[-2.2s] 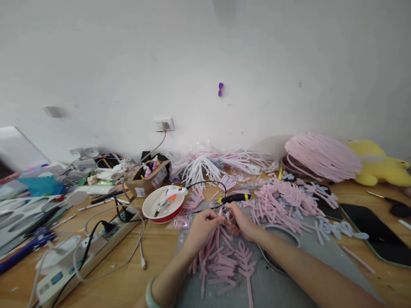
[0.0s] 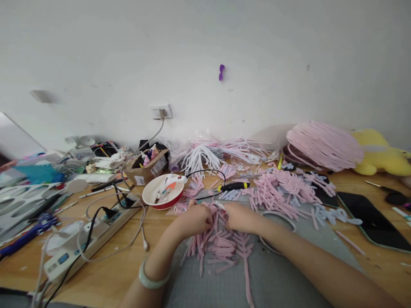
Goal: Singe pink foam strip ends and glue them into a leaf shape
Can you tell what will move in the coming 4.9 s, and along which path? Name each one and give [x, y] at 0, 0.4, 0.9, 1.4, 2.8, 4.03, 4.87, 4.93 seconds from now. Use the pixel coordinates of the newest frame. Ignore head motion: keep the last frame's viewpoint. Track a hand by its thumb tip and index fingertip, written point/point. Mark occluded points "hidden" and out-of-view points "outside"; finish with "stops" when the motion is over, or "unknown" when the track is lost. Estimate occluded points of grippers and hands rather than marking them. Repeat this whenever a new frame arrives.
white and red lighter: [220, 206] [230, 191] [231, 190] [230, 189] [231, 197] [233, 201] stops
left hand: [208, 225]/[208, 233] [220, 206]/[222, 213] [222, 211]/[219, 218] [218, 203]/[216, 209] stops
right hand: [229, 225]/[225, 219] [219, 201]/[225, 198] [219, 200]/[225, 198] [221, 203]/[226, 198] [230, 182]/[226, 198] [229, 190]/[231, 204] stops

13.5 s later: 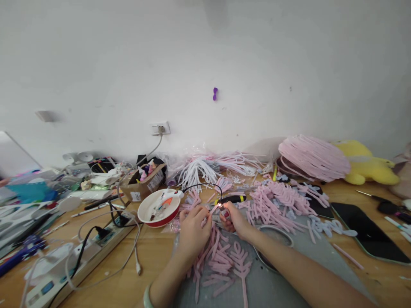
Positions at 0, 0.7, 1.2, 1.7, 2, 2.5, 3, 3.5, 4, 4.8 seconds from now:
white and red lighter: [227, 215] [228, 212] [228, 209] [226, 207] [225, 206] [225, 207] [229, 212] [227, 215] stops
left hand: [208, 215]/[211, 219] [209, 215]/[211, 220] [215, 213]/[215, 220] [217, 214]/[219, 221] [219, 216]/[222, 221] [211, 218]/[216, 209] [207, 213]/[210, 215] [212, 215]/[212, 219] [213, 214]/[213, 219] [214, 213]/[216, 219]
right hand: [223, 206]/[225, 219] [227, 196]/[225, 217] [218, 208]/[225, 217] [216, 211]/[220, 215] [215, 211]/[217, 215] [215, 214]/[219, 215] [225, 197]/[224, 215] [222, 204]/[225, 222] [222, 205]/[226, 221] [222, 209]/[226, 222]

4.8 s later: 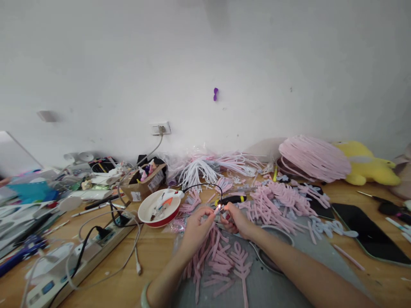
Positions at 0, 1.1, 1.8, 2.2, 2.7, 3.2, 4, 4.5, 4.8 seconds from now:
white and red lighter: [227, 216] [226, 216] [227, 216] [226, 216] [341, 178] [383, 181] [310, 221] [310, 221] [319, 215]
short pink fuzzy strip: [216, 212] [211, 210] [214, 212] [212, 212] [211, 210] [226, 209] [298, 220] [299, 217] [302, 217]
left hand: [214, 213]/[216, 219] [208, 214]/[209, 216] [210, 217]/[212, 218] [210, 216]/[212, 217] [207, 214]/[210, 214] [229, 211]/[228, 216] [301, 215]/[303, 221] [300, 213]/[301, 218] [308, 217]/[303, 225]
right hand: [222, 209]/[226, 222] [221, 207]/[225, 222] [222, 208]/[225, 222] [222, 205]/[224, 222] [258, 177]/[256, 195] [324, 185]/[329, 198] [306, 205]/[304, 226] [309, 208]/[306, 223] [304, 213]/[303, 220]

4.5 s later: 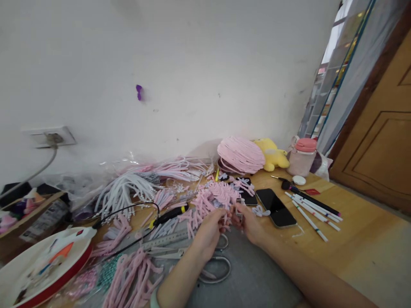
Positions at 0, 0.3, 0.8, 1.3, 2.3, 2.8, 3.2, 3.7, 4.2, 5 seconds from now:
white and red lighter: [236, 215] [242, 207] [240, 206] [236, 216] [238, 216] [237, 215] [237, 215] [239, 216] stops
left hand: [227, 210]/[229, 214] [232, 213]/[230, 221] [232, 210]/[230, 217] [224, 212]/[225, 218] [225, 213]/[226, 220] [229, 210]/[230, 218] [231, 210]/[232, 218] [235, 214]/[237, 225] [235, 213]/[239, 224] [234, 214]/[240, 222]

